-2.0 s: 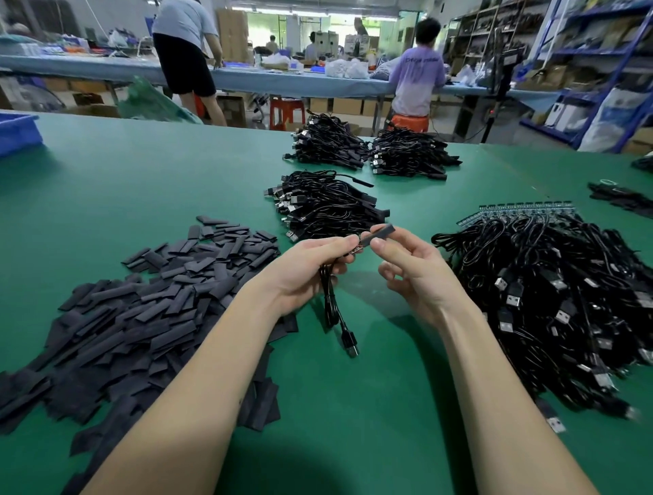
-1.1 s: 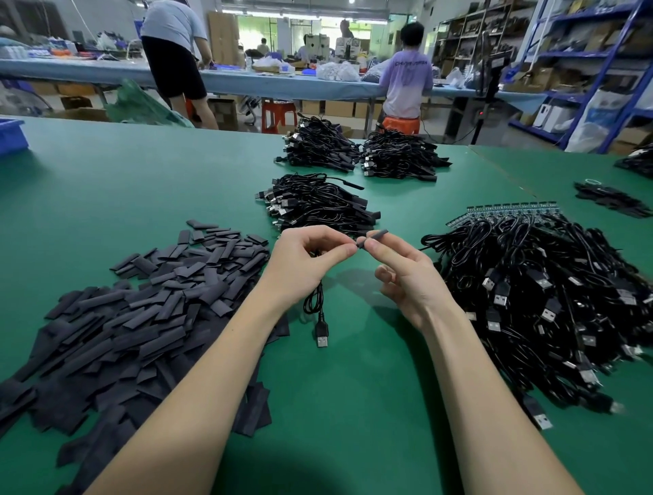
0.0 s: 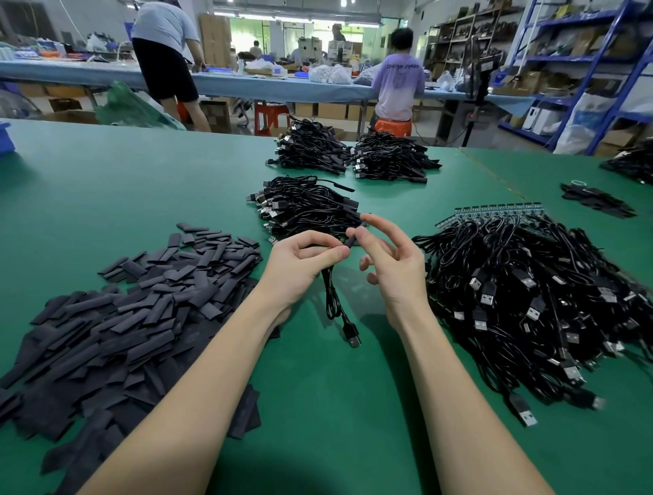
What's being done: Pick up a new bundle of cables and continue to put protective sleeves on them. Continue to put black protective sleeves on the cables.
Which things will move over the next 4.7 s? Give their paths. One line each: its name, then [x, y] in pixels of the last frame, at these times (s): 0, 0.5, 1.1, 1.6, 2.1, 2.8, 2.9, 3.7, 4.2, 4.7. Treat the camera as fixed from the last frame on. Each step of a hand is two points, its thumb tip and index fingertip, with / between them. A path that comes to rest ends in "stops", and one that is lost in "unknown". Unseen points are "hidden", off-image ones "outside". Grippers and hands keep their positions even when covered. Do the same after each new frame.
black USB cable: [332, 296] [336, 298] [342, 282] [317, 255] [309, 189] hidden hidden hidden hidden hidden
black protective sleeve: [356, 234] [358, 233] [377, 227] [374, 233] hidden hidden hidden hidden hidden hidden
bundle of black USB cables on a circuit board strip: [495, 247] [495, 247] [495, 247] [495, 247] [495, 247] [481, 278] [472, 270] [456, 234] [348, 262] [330, 307]
left hand: [348, 251]/[341, 248] [351, 255]/[344, 251] [363, 274]/[342, 250] [332, 241]/[327, 232] [309, 193]/[307, 189] [428, 218]/[431, 213] [454, 204]/[451, 200] [439, 158]/[414, 184] [333, 193]/[331, 205] [321, 237]/[314, 256]
right hand: [359, 230]/[361, 218] [358, 231]/[363, 218] [372, 227]/[382, 217] [389, 229]/[406, 225] [368, 249]/[369, 243] [448, 217]/[449, 221] [464, 213]/[464, 219] [489, 181]/[485, 193] [422, 170]/[388, 204] [367, 235]/[364, 244]

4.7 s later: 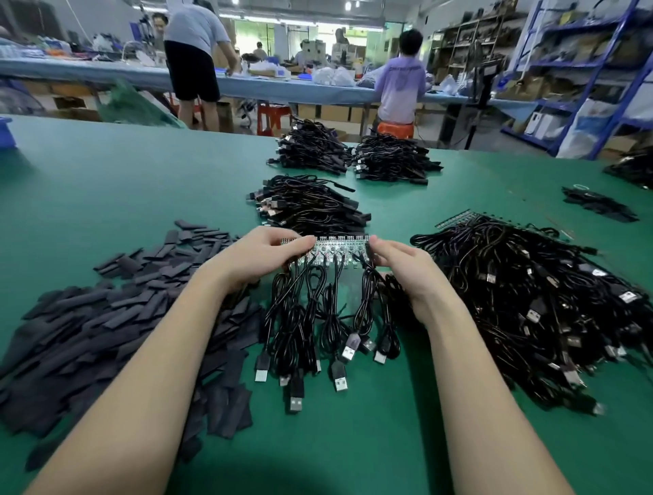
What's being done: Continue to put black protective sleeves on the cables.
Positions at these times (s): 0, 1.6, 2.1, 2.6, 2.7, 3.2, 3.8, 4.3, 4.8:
bundle of black USB cables on a circuit board strip: [326, 306] [314, 339] stops
black USB cable: hidden [363, 284] [357, 286] [351, 289] [353, 289] [354, 289] [355, 277] stops
black protective sleeve: hidden hidden hidden [298, 210] [338, 205] [371, 204] [367, 208] [379, 214] [387, 221]
left hand: [318, 235]/[312, 255] [354, 238]/[357, 236] unknown
right hand: [366, 234]/[362, 244] [324, 172]/[336, 170] [222, 281]/[212, 284] [293, 211]/[299, 206] [335, 199]/[340, 187] [367, 212]/[369, 200] [370, 213]/[365, 205] [381, 217]/[378, 210] [388, 224]/[385, 218]

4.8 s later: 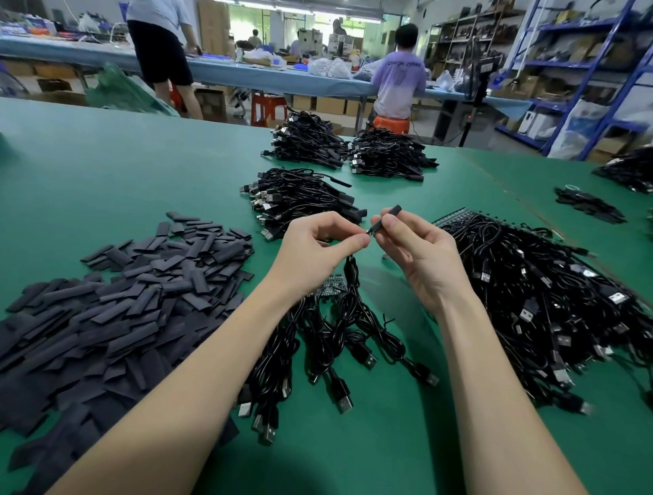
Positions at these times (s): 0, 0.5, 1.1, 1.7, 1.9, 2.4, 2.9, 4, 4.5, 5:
bundle of black USB cables on a circuit board strip: [311, 334] [311, 334] [311, 334] [311, 334] [311, 334] [311, 334] [311, 334] [308, 326] stops
black USB cable: [351, 276] [350, 276] [352, 273] [358, 272] [359, 274] [366, 231] [305, 179] hidden hidden hidden
black protective sleeve: [385, 218] [390, 226] [384, 225] [372, 215] [377, 213] [406, 178] hidden hidden hidden hidden
black USB cable: hidden hidden hidden hidden hidden hidden hidden [350, 314] [358, 308] [373, 302]
left hand: [367, 240]/[364, 236] [366, 242]/[363, 239] [368, 239]/[359, 233] [362, 235]/[362, 236] [368, 239]/[363, 233] [371, 240]/[367, 234] [302, 180]/[304, 167] [333, 249]/[334, 256] [344, 234]/[346, 244] [352, 231]/[354, 241]
right hand: [386, 221]/[383, 215] [386, 230]/[381, 221] [374, 228]/[368, 221] [366, 220]/[373, 199] [368, 220]/[378, 197] [405, 193]/[418, 192] [356, 269]/[341, 230] [342, 240]/[345, 260] [347, 230]/[340, 240] [344, 259]/[353, 281]

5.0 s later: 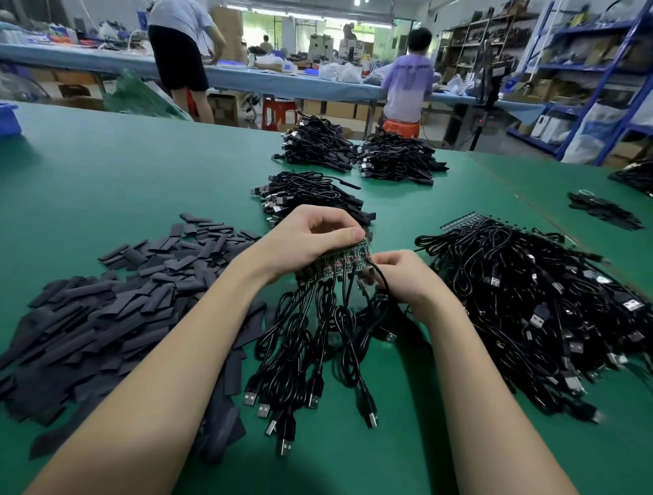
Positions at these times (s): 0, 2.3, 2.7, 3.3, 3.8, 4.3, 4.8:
bundle of black USB cables on a circuit board strip: [318, 322] [306, 333] stops
black USB cable: [381, 304] hidden [352, 294] [354, 290] [348, 289] [356, 276] [354, 276]
black protective sleeve: hidden [237, 257] [352, 201] [385, 214] [381, 223] [392, 223] [389, 222]
right hand: [352, 261]/[362, 282] [234, 268]/[231, 257] [347, 204]/[350, 199] [383, 215]/[382, 216] [384, 224]/[377, 214] [395, 221]/[387, 222] [392, 223]/[384, 221]

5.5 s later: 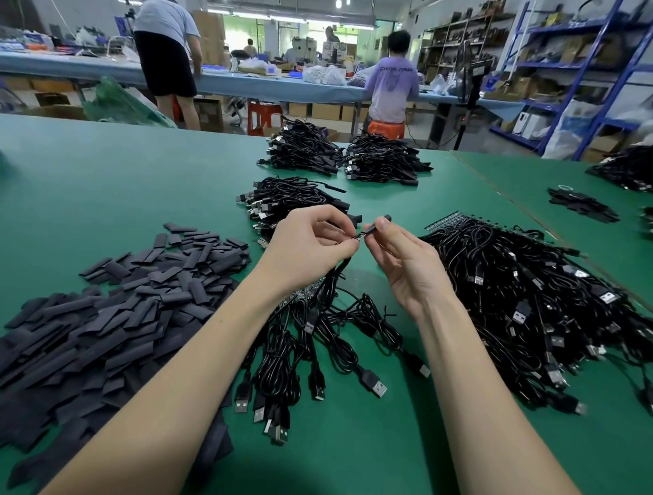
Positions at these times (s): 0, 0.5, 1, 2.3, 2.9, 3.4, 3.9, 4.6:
bundle of black USB cables on a circuit board strip: [296, 337] [296, 337] [296, 337] [296, 337] [296, 337] [298, 335] [302, 331] [308, 330]
black USB cable: [331, 283] [326, 282] [333, 274] [333, 208] [300, 187] hidden hidden hidden
black protective sleeve: [377, 225] [369, 227] [364, 224] [372, 203] hidden hidden hidden hidden
black USB cable: hidden hidden hidden [364, 312] [364, 312] [369, 317] [374, 321] [374, 325]
left hand: [353, 244]/[354, 237] [357, 238]/[354, 234] [355, 242]/[347, 232] [337, 220]/[323, 210] [306, 178]/[302, 174] [321, 256]/[322, 264] [332, 248]/[332, 255] [340, 246]/[344, 256]
right hand: [375, 226]/[368, 227] [369, 227]/[362, 227] [363, 224]/[364, 214] [390, 207]/[394, 208] [352, 245]/[349, 248] [340, 246]/[337, 256] [338, 247]/[337, 258] [344, 250]/[334, 258]

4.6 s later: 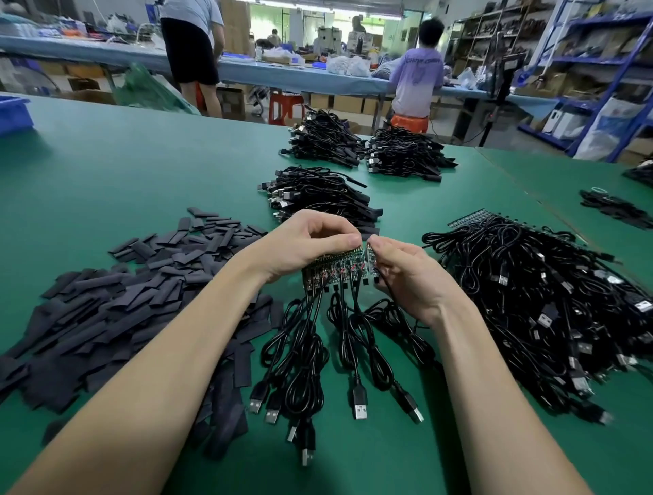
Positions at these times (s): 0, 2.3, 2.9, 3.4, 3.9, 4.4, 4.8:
bundle of black USB cables on a circuit board strip: [326, 318] [325, 338] [319, 334] stops
black USB cable: [393, 318] [386, 293] [396, 301] [390, 302] [373, 303] [373, 285] [374, 285]
black protective sleeve: hidden [333, 222] [416, 201] [403, 206] [403, 219] [413, 211] [407, 210]
left hand: [363, 237]/[365, 247] [353, 238]/[353, 233] [384, 233]/[374, 223] [380, 235]/[370, 225] [375, 244]/[364, 232] [385, 238]/[379, 223] [387, 232]/[388, 224]
right hand: [366, 241]/[356, 249] [326, 212]/[334, 214] [411, 198]/[405, 199] [401, 206]/[395, 198] [406, 223]/[391, 215] [411, 210]/[406, 210] [403, 210]/[395, 212]

